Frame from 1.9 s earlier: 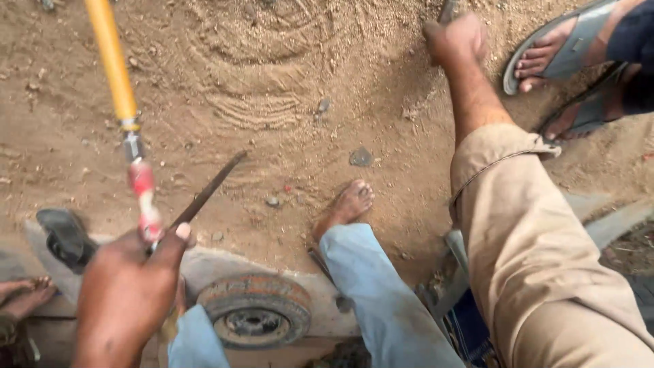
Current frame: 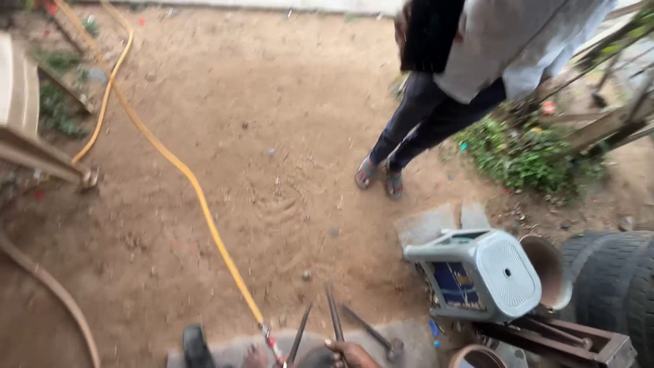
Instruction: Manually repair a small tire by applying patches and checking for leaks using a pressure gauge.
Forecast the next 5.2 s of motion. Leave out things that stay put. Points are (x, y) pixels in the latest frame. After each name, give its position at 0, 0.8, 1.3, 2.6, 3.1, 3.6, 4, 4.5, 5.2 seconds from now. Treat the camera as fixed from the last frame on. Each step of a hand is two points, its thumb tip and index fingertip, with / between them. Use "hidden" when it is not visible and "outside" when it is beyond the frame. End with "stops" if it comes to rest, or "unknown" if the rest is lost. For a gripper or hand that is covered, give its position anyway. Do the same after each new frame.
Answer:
yellow air hose with red and brass inflator nozzle: (271, 341) outside outside outside outside outside outside outside outside
short pointed steel tire lever: (299, 335) outside outside outside outside hidden hidden hidden hidden
long dark steel tire lever: (336, 325) outside hidden outside outside hidden hidden hidden hidden
left hand: (304, 355)/(295, 350) outside outside outside unknown
right hand: (332, 342)/(334, 349) outside outside outside outside outside outside outside outside/(342, 366)

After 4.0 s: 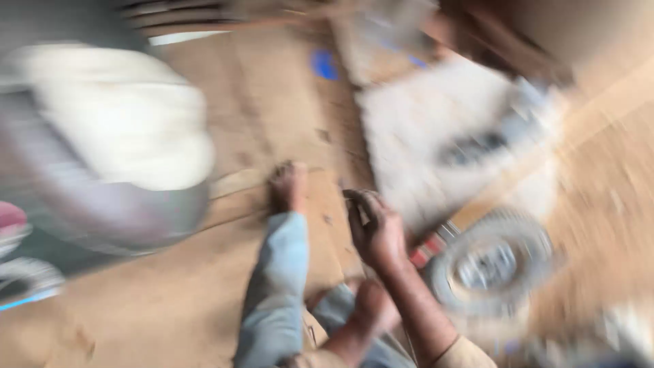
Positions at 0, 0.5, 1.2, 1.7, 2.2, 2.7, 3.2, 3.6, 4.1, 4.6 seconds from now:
yellow air hose with red and brass inflator nozzle: (429, 248) (482, 300) (538, 258) (536, 248) (534, 254) (516, 298) (512, 297) (502, 301) (511, 318) (495, 326)
small metal valve tool: (327, 219) (327, 219) (327, 219) (327, 219) (327, 219) (327, 219) (327, 219) (327, 219) (327, 219) (339, 198)
left hand: (408, 294)/(401, 289) (447, 336)/(452, 306) (511, 292)/(532, 275) (509, 284)/(529, 266) (510, 291)/(524, 267) (488, 334)/(504, 307) (519, 333)/(515, 309) (388, 207)/(382, 201) (348, 195)/(341, 189) (348, 190)/(344, 185)
right hand: (353, 207)/(350, 194) outside (507, 321)/(523, 335) (505, 318)/(521, 330) (507, 282)/(509, 288) (520, 307)/(502, 293) (500, 311)/(495, 309) (485, 307)/(484, 308) (494, 322)/(493, 321) (476, 332)/(479, 332)

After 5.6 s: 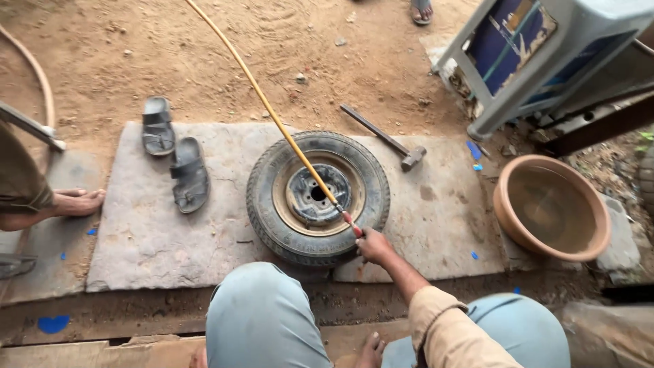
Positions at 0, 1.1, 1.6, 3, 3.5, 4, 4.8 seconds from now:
yellow air hose with red and brass inflator nozzle: (349, 220) (309, 156) (302, 155) (282, 118) stops
small metal valve tool: hidden hidden (199, 243) (295, 163) (295, 166) (275, 162) (285, 178)
right hand: (356, 240)/(358, 235) (332, 195)/(330, 178) (334, 202)/(325, 176) unknown

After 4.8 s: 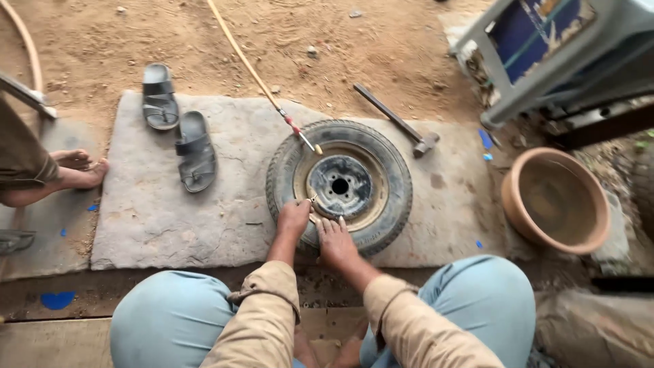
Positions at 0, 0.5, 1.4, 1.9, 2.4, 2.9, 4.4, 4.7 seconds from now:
small metal valve tool: (310, 201) (349, 213) (339, 215) (337, 219) (339, 220) (345, 210) stops
left hand: (307, 201)/(310, 209) (351, 223)/(345, 223) (336, 212)/(344, 214) (332, 217)/(337, 220) (335, 219)/(339, 220) (346, 218)/(342, 216) (341, 220)/(341, 209) (340, 221)/(340, 210)
right hand: (319, 259)/(322, 218) (352, 208)/(353, 212) (343, 217)/(341, 217) (351, 220)/(353, 218) (358, 208)/(356, 207) (352, 203)/(350, 204) stops

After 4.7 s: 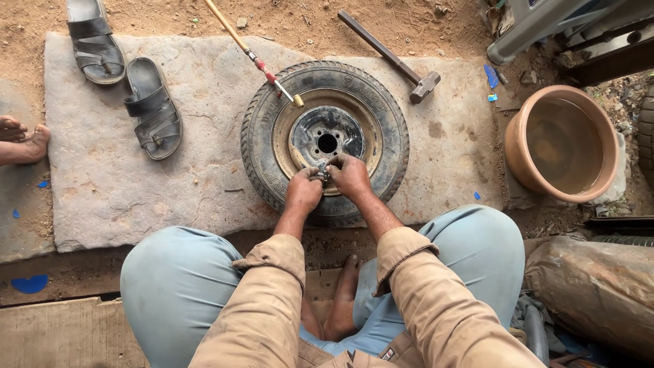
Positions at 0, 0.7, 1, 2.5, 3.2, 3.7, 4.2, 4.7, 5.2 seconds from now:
yellow air hose with red and brass inflator nozzle: (265, 71) (265, 71) (265, 71) (265, 71) (265, 71) (265, 71) (265, 71) (265, 71) (244, 96)
left hand: (317, 183)/(317, 170) (315, 183)/(316, 168) (315, 183)/(316, 169) (318, 180)/(303, 161) (315, 179)/(306, 163) (315, 180)/(310, 164) (317, 181)/(310, 166) (300, 135)/(279, 109) (282, 121)/(267, 124)
right hand: (328, 167)/(330, 165) (326, 168)/(328, 166) (324, 168)/(333, 165) (326, 179)/(323, 174) (325, 185)/(326, 180) (319, 184)/(322, 175) (325, 184)/(332, 180) (326, 163)/(332, 161) (337, 338)/(311, 314)

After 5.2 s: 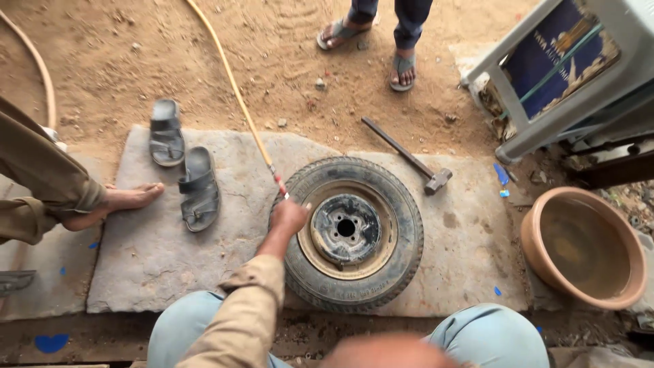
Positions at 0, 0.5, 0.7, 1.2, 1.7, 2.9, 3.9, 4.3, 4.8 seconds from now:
yellow air hose with red and brass inflator nozzle: (280, 184) (259, 200) (310, 221) (370, 295) (374, 250) (359, 236) (353, 241) stops
left hand: (309, 205)/(296, 206) (284, 227)/(286, 230) (334, 264)/(326, 243) (368, 338)/(362, 299) (352, 261)/(339, 265) (360, 268)/(348, 293) (357, 274)/(344, 286) (356, 274)/(347, 282) (356, 272)/(346, 279)
right hand: outside outside (346, 357)/(330, 336) (387, 197)/(378, 217) (390, 166)/(384, 190) (383, 158)/(377, 181) (355, 169)/(358, 187) (349, 172)/(352, 188) (343, 177)/(344, 190)

